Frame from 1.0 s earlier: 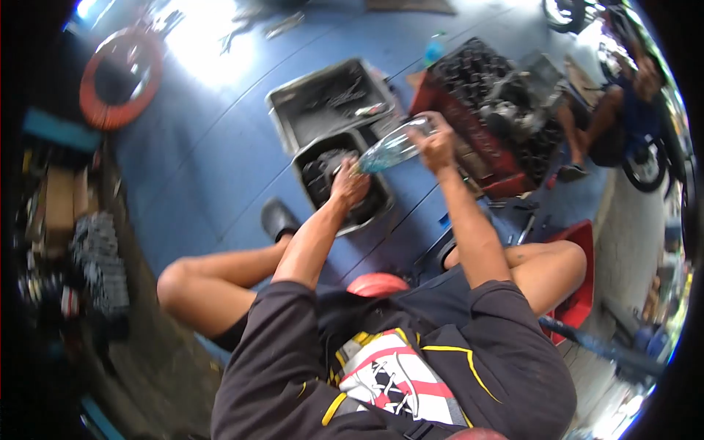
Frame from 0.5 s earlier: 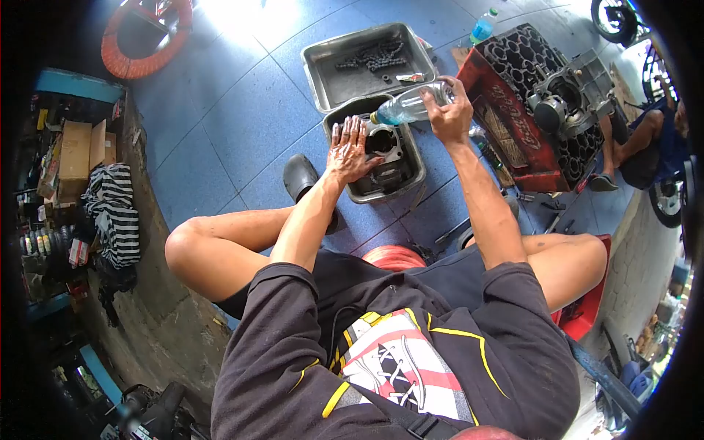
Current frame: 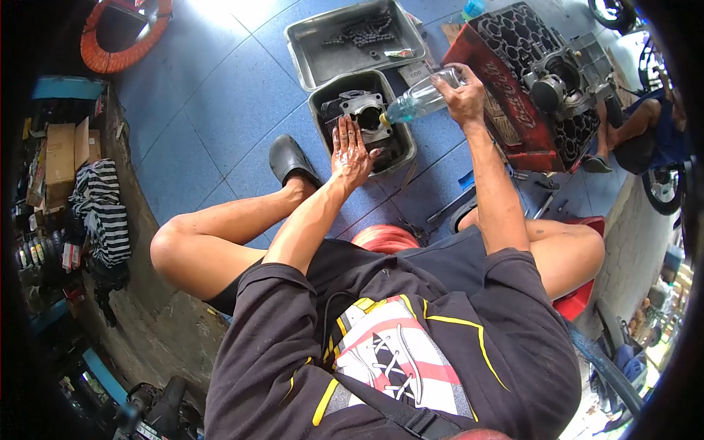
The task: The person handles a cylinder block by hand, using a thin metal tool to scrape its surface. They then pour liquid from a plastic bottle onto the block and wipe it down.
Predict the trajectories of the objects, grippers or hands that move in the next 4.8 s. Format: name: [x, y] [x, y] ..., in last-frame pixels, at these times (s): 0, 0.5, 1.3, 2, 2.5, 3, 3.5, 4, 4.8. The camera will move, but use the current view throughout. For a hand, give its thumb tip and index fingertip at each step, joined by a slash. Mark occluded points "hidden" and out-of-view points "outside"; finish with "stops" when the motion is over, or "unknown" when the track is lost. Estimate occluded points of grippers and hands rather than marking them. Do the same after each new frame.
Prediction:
clear plastic bottle with yellow cap: [422, 97] [412, 92] [435, 85] [411, 89] [435, 85] [430, 88] [435, 82] [421, 85] [416, 82]
left hand: [378, 151]/[356, 121] [366, 160]/[355, 128] [365, 145]/[354, 116] [366, 137]/[338, 99] [381, 135]/[369, 93] [386, 122]/[386, 108] [371, 111]/[367, 110] [371, 122]/[374, 108] [379, 133]/[373, 109]
right hand: [433, 78]/[447, 70] [429, 76]/[441, 66] [444, 72]/[459, 65] [426, 73]/[439, 59] [444, 76]/[463, 57] [435, 78]/[451, 62] [437, 80]/[457, 62] [433, 75]/[453, 60] [432, 69]/[450, 59]

